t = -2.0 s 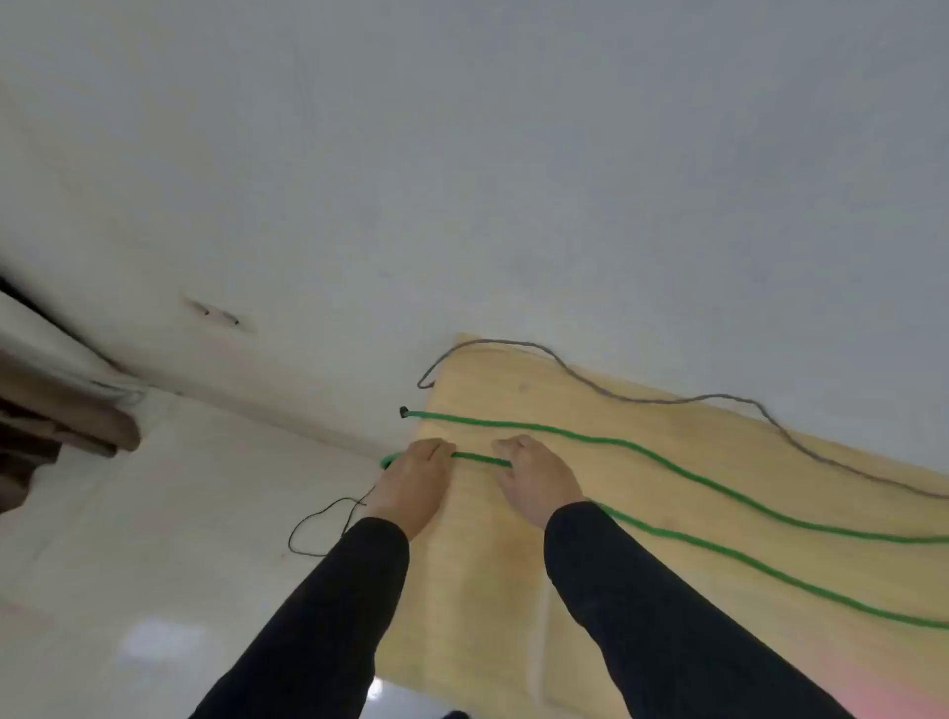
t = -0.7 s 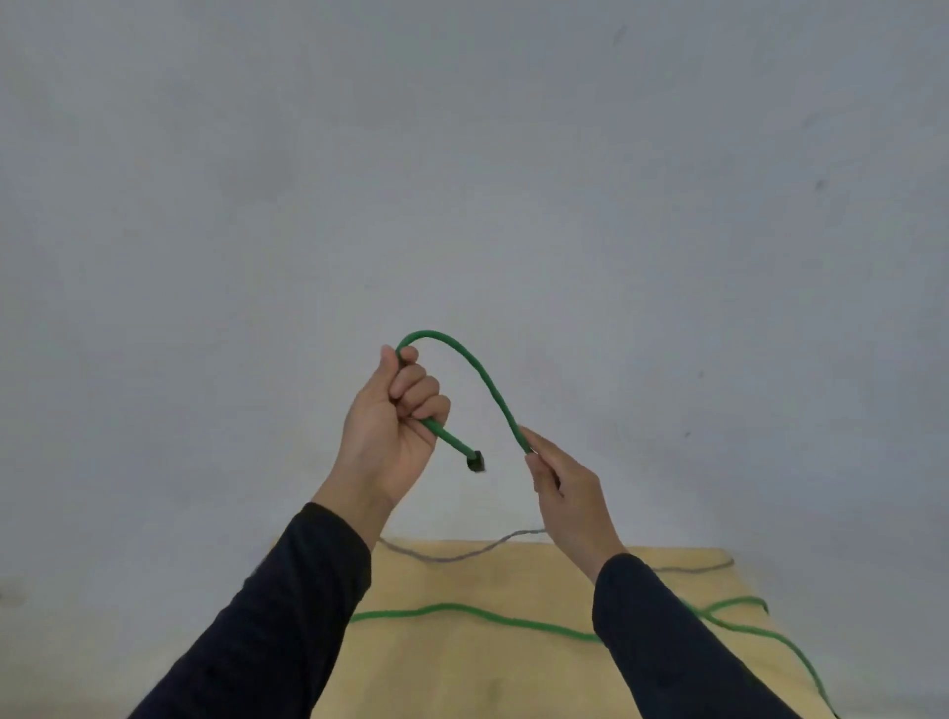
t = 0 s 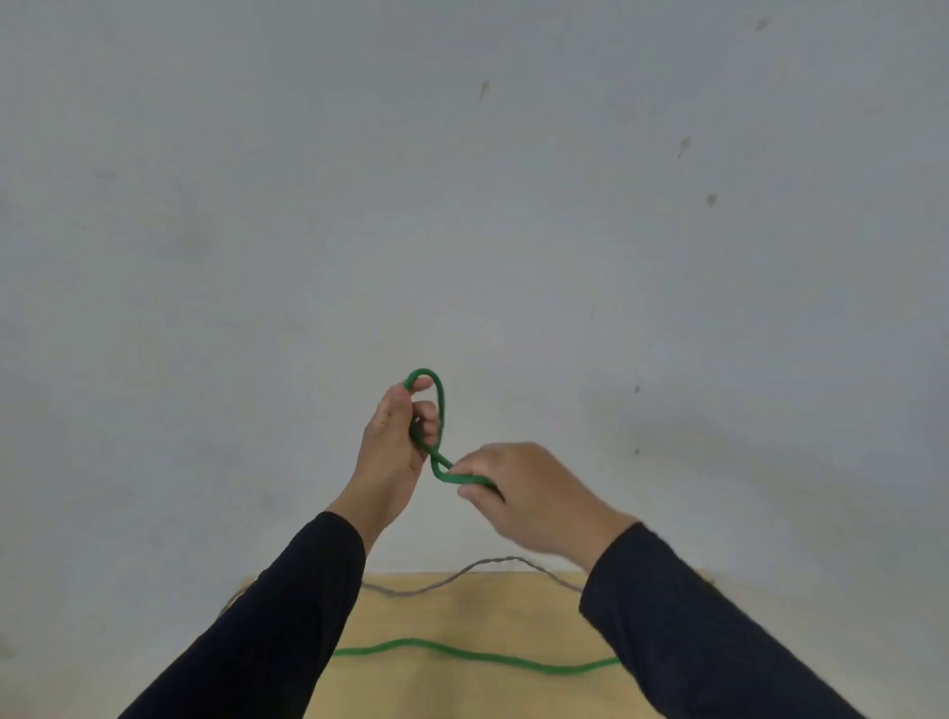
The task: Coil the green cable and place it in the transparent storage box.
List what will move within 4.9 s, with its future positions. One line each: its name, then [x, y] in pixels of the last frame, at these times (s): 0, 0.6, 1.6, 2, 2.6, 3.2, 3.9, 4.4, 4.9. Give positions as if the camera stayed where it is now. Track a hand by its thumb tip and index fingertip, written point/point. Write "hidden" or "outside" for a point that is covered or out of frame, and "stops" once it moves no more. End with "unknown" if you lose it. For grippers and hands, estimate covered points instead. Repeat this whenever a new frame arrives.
green network cable: [439, 437] [454, 488] [430, 387] [362, 377] [452, 463] [389, 393] [424, 434] [452, 427] [426, 407]
left hand: [401, 387]/[433, 385] [418, 417]/[458, 430] [353, 350]/[395, 361] [345, 323]/[390, 325] [404, 391]/[453, 399] [369, 368]/[393, 377] [362, 389]/[398, 384] [390, 395]/[424, 396] [369, 393]/[399, 390]
right hand: [457, 479]/[449, 482] [437, 410]/[425, 402] [475, 382]/[469, 350] [387, 490]/[386, 477] [448, 365]/[425, 376] [368, 482]/[379, 475] [445, 413]/[412, 390] [485, 389]/[462, 391] [420, 416]/[440, 373]

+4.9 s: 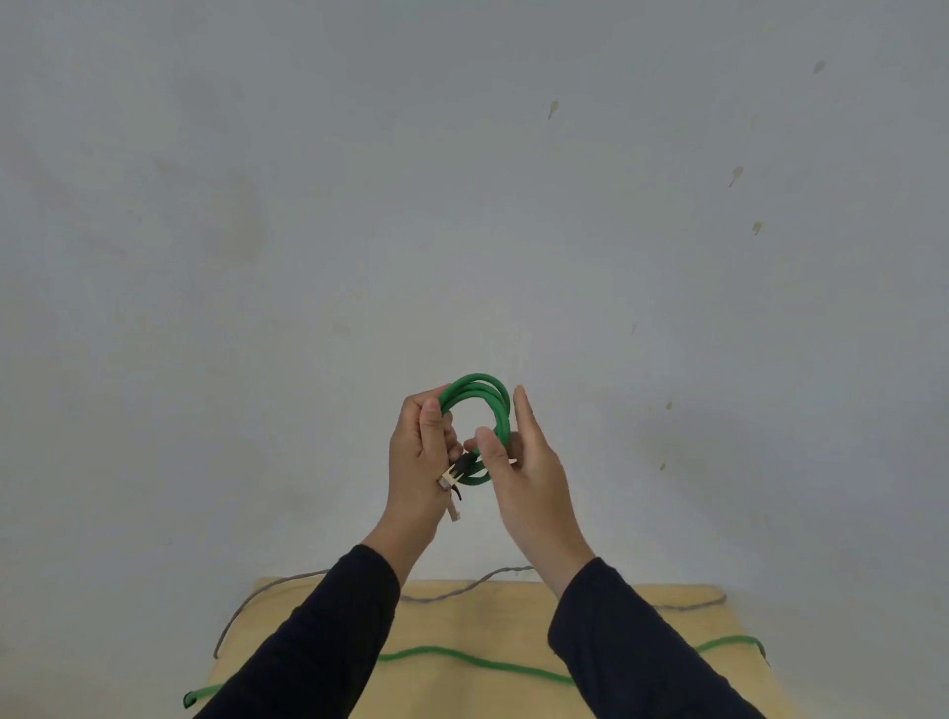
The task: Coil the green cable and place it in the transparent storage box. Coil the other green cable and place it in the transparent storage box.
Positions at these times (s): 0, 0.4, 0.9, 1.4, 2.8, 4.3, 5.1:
green network cable: [497, 415] [473, 442] [442, 705] outside outside outside hidden
green network cable: [489, 664] [489, 664] [489, 664] [489, 664] [489, 664] [394, 505] [487, 528]
left hand: [430, 398]/[457, 396] [423, 459]/[447, 449] outside/[407, 718] outside outside [294, 521]/[311, 544] [481, 476]/[509, 486]
right hand: [487, 423]/[503, 381] [494, 461]/[495, 426] outside/[451, 698] outside outside/[343, 718] [365, 501]/[352, 480] [496, 545]/[505, 554]

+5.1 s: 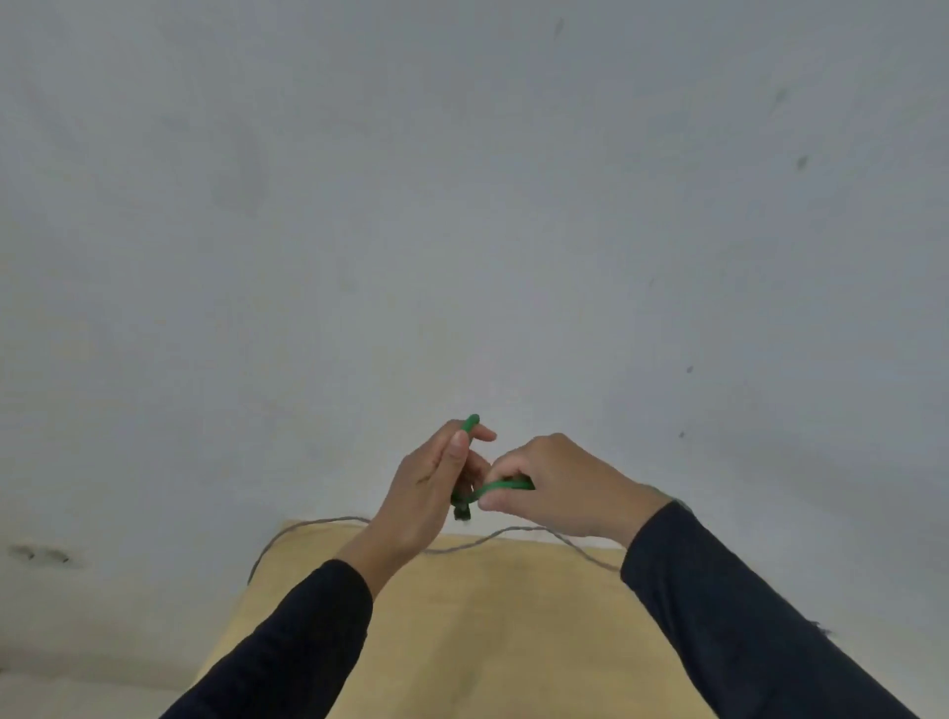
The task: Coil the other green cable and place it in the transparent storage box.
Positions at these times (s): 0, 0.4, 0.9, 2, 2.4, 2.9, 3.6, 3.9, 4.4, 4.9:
green network cable: [489, 486] [504, 404] [407, 349] [484, 308] [459, 396] [496, 401] [492, 398] [495, 403] [507, 397] [480, 383]
left hand: [462, 429]/[495, 442] [451, 391]/[535, 424] [372, 263]/[409, 255] [419, 280]/[477, 271] [457, 364]/[484, 399] [444, 344]/[477, 342] [433, 358]/[468, 349] [436, 368]/[470, 360] [455, 364]/[486, 351] [450, 385]/[474, 370]
right hand: [474, 498]/[485, 507] [521, 345]/[513, 351] [418, 439]/[413, 440] [508, 361]/[483, 353] [465, 390]/[464, 383] [494, 330]/[467, 327] [534, 356]/[514, 344] [531, 362]/[510, 353] [503, 392]/[481, 383] [501, 407]/[511, 362]

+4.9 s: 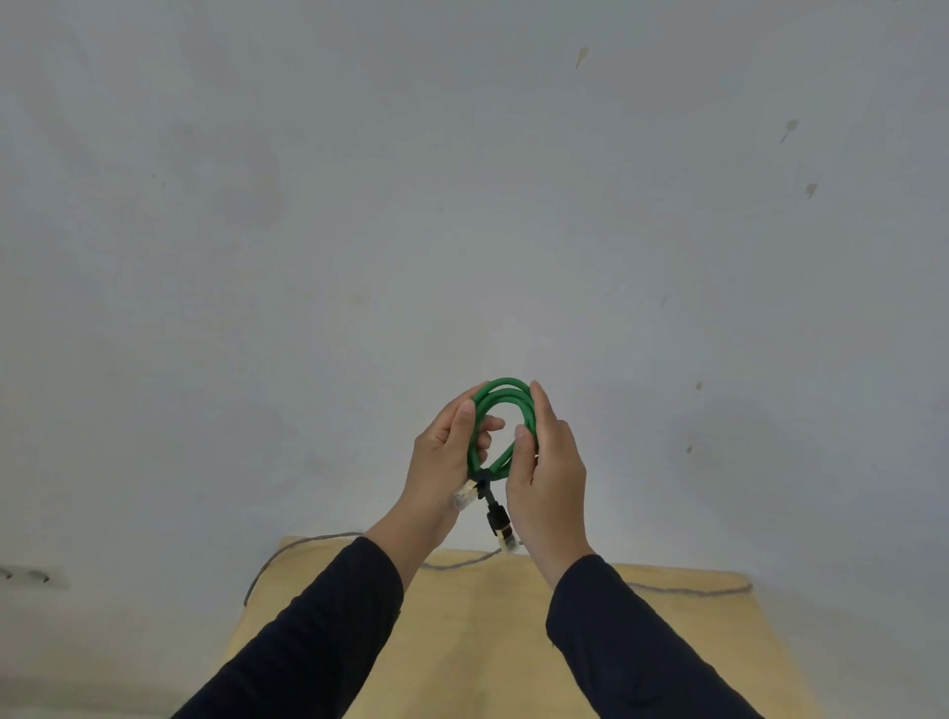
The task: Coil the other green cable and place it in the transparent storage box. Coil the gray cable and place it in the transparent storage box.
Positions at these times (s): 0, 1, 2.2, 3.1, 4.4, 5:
green network cable: [504, 400] outside outside outside hidden hidden
gray network cable: [482, 559] [482, 559] [482, 559] [482, 559] [434, 581] [511, 599]
left hand: [472, 402]/[497, 387] outside outside [385, 693]/[381, 703] [261, 527]/[274, 520] [301, 486]/[317, 492]
right hand: [523, 424]/[533, 379] outside outside outside/[458, 673] [294, 516]/[282, 509] [356, 467]/[344, 463]

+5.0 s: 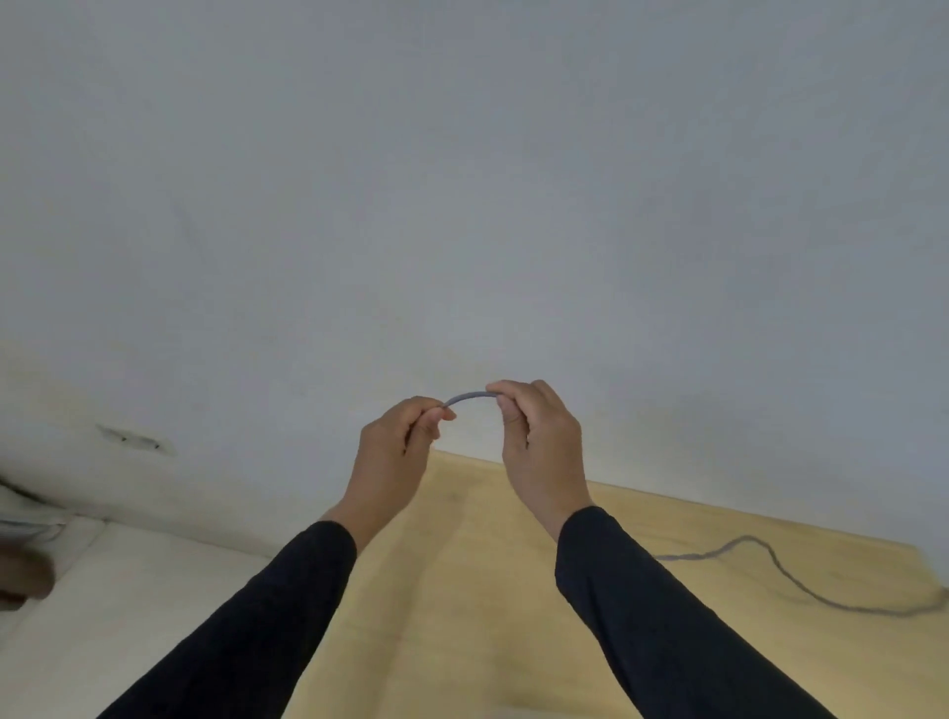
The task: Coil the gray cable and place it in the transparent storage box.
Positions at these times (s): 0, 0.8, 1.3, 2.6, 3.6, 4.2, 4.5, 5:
gray network cable: [667, 557] [666, 355] [744, 388] [782, 383] [687, 329] [683, 193] [703, 308] [774, 366]
left hand: [433, 408]/[455, 418] [667, 176]/[762, 157] [893, 364]/outside [813, 306]/[890, 347] [776, 287]/[818, 294] [709, 71]/[883, 12] [841, 264]/[855, 345] [845, 291]/[944, 366]
right hand: [506, 394]/[488, 386] [730, 447]/[691, 407] outside [924, 256]/[872, 290] [754, 410]/[762, 420] [751, 371]/[693, 357] [813, 361]/[812, 378] outside/[930, 284]

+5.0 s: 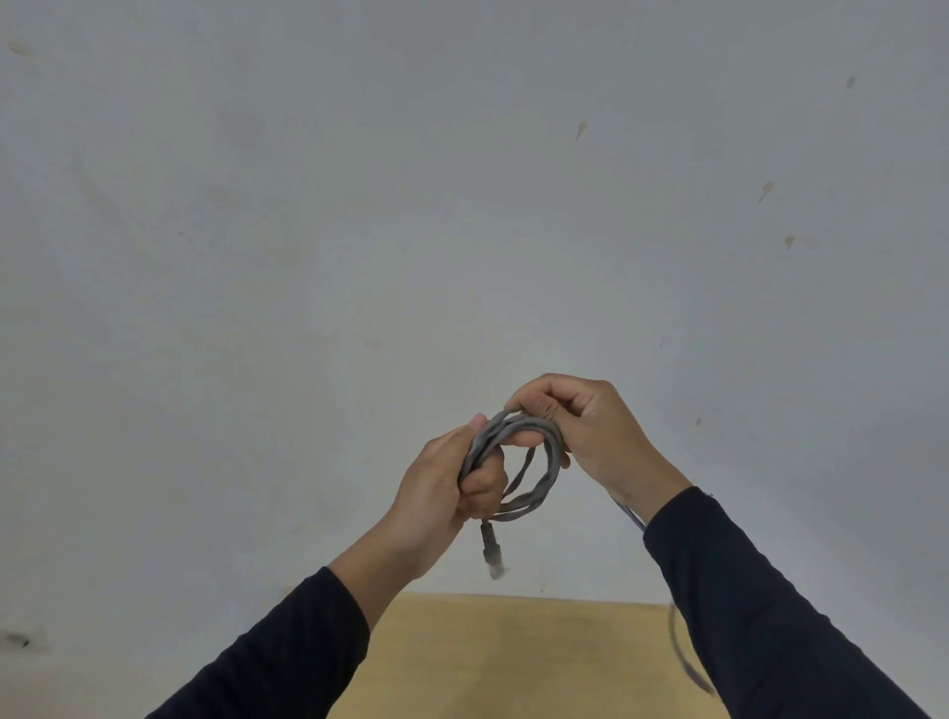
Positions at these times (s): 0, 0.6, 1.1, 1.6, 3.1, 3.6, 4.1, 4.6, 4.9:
gray network cable: [526, 463] [465, 427] [518, 488] [512, 444] [470, 437] [502, 436] [511, 438] [502, 434] [493, 423]
left hand: [478, 417]/[533, 448] [437, 383]/[460, 429] [486, 422]/[515, 476] [443, 399]/[481, 416] [409, 395]/[435, 401] [433, 393]/[460, 399] [440, 399]/[476, 398] [430, 397]/[467, 397] [443, 405]/[480, 405]
right hand: [522, 389]/[507, 411] [456, 471]/[465, 481] [501, 416]/[490, 436] [522, 402]/[491, 396] [532, 460]/[523, 457] [540, 450]/[544, 457] [531, 448]/[508, 450] [490, 461]/[503, 424] [470, 483]/[464, 486]

